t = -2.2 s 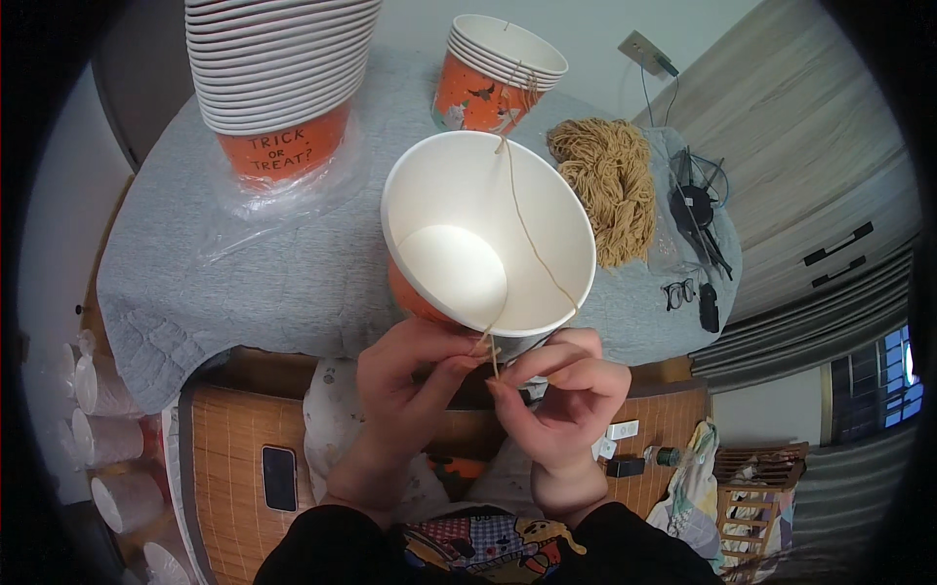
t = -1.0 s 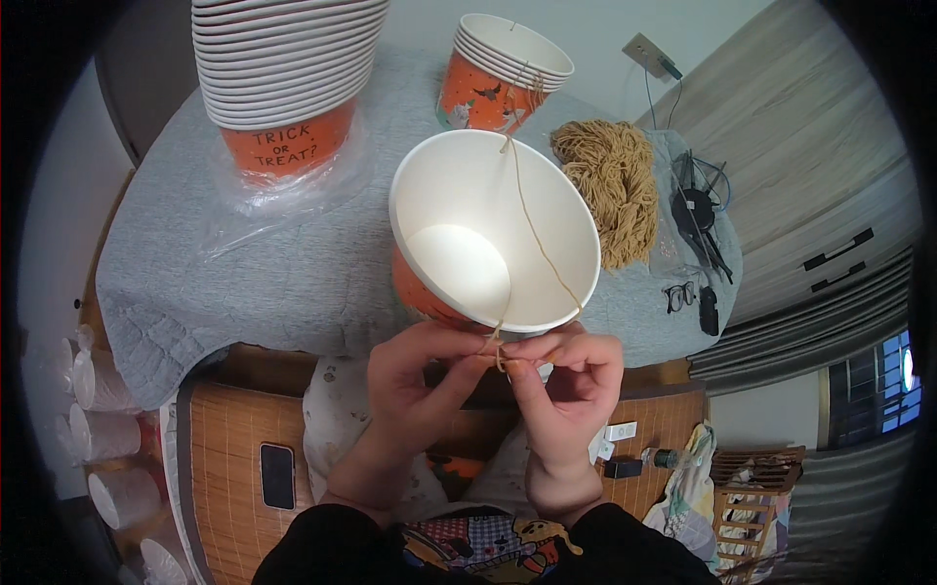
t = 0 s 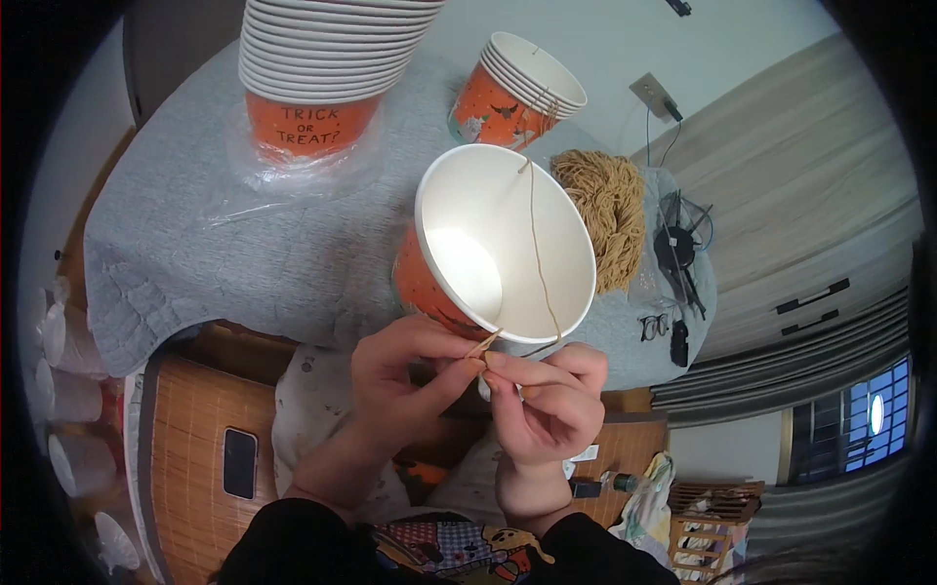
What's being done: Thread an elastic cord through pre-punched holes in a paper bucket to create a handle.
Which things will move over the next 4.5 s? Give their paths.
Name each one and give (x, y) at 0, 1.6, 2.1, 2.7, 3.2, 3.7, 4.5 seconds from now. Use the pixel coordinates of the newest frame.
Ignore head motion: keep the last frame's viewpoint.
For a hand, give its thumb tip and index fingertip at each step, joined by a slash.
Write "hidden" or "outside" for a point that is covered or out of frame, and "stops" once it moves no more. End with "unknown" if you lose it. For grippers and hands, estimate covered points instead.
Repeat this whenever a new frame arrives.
tan elastic cord: (542, 281) (535, 282) (535, 285) (535, 289) (535, 290) (539, 289) (565, 285)
right hand: (483, 368)/(524, 394) (475, 357)/(498, 382) (484, 354)/(539, 374) (482, 361)/(530, 381) (483, 359)/(530, 372) (491, 359)/(557, 386) (491, 361)/(558, 354)

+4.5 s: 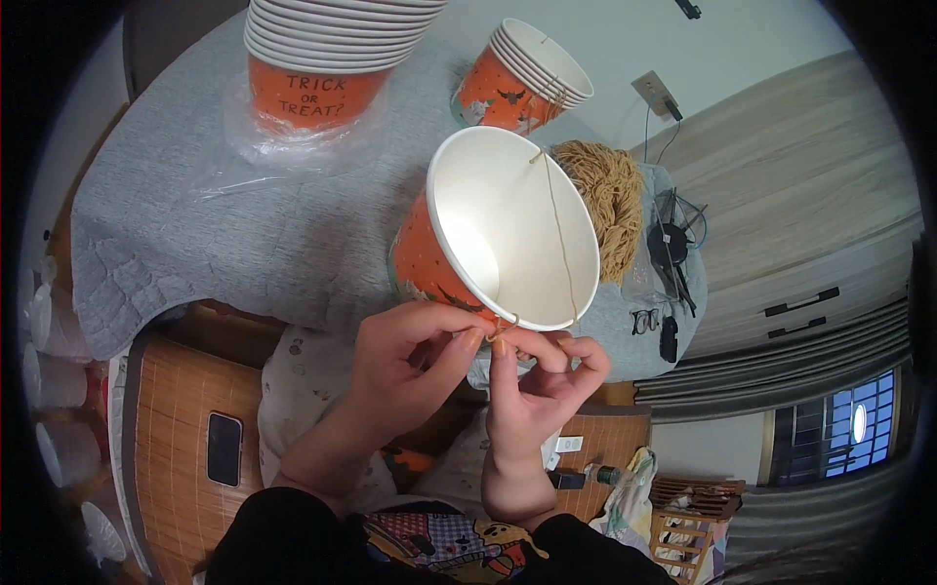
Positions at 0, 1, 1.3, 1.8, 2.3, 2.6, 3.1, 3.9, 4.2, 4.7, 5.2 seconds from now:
tan elastic cord: (568, 272) (542, 276) (545, 276) (539, 278) (533, 278) (538, 277) (539, 277) (540, 277) (541, 278) (541, 278) (551, 279)
left hand: (471, 335)/(481, 324) (479, 354)/(483, 352) (477, 357)/(488, 360) (481, 373)/(494, 378) (442, 350)/(483, 357) (474, 348)/(500, 351) (480, 346)/(483, 345) (475, 347)/(484, 345) (487, 377)/(499, 356) (480, 378)/(487, 363) (478, 355)/(487, 341)
right hand: (489, 348)/(557, 342) (522, 360)/(566, 377) (498, 344)/(519, 350) (491, 345)/(514, 346) (486, 380)/(533, 401) (484, 368)/(533, 379) (489, 365)/(536, 360) (486, 371)/(540, 377) (497, 372)/(558, 382) (492, 378)/(545, 391) (487, 377)/(504, 363)

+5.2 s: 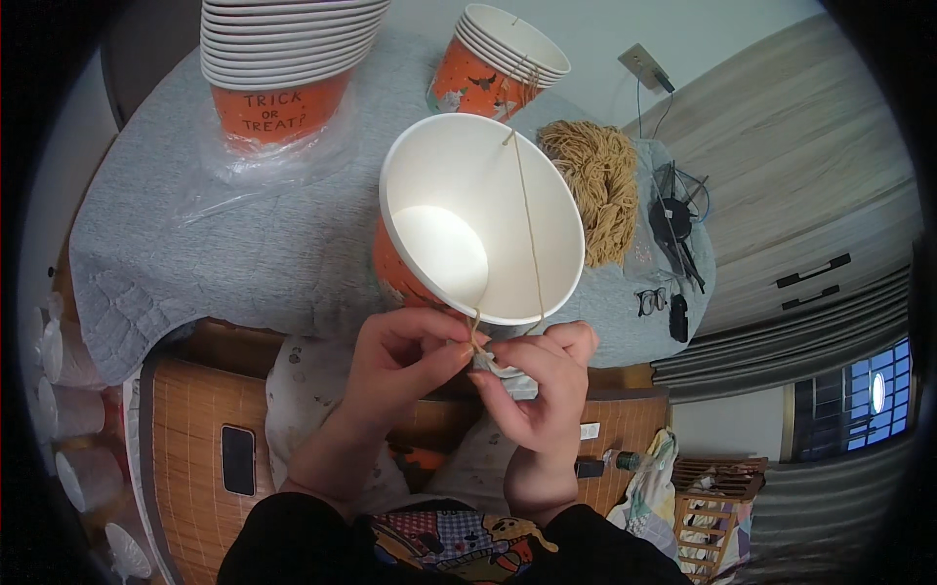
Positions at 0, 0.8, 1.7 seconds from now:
left hand: (464, 352)/(472, 338) (460, 348)/(455, 336) (454, 333)/(433, 337)
right hand: (478, 374)/(491, 359) (463, 384)/(454, 369) (456, 379)/(444, 367)

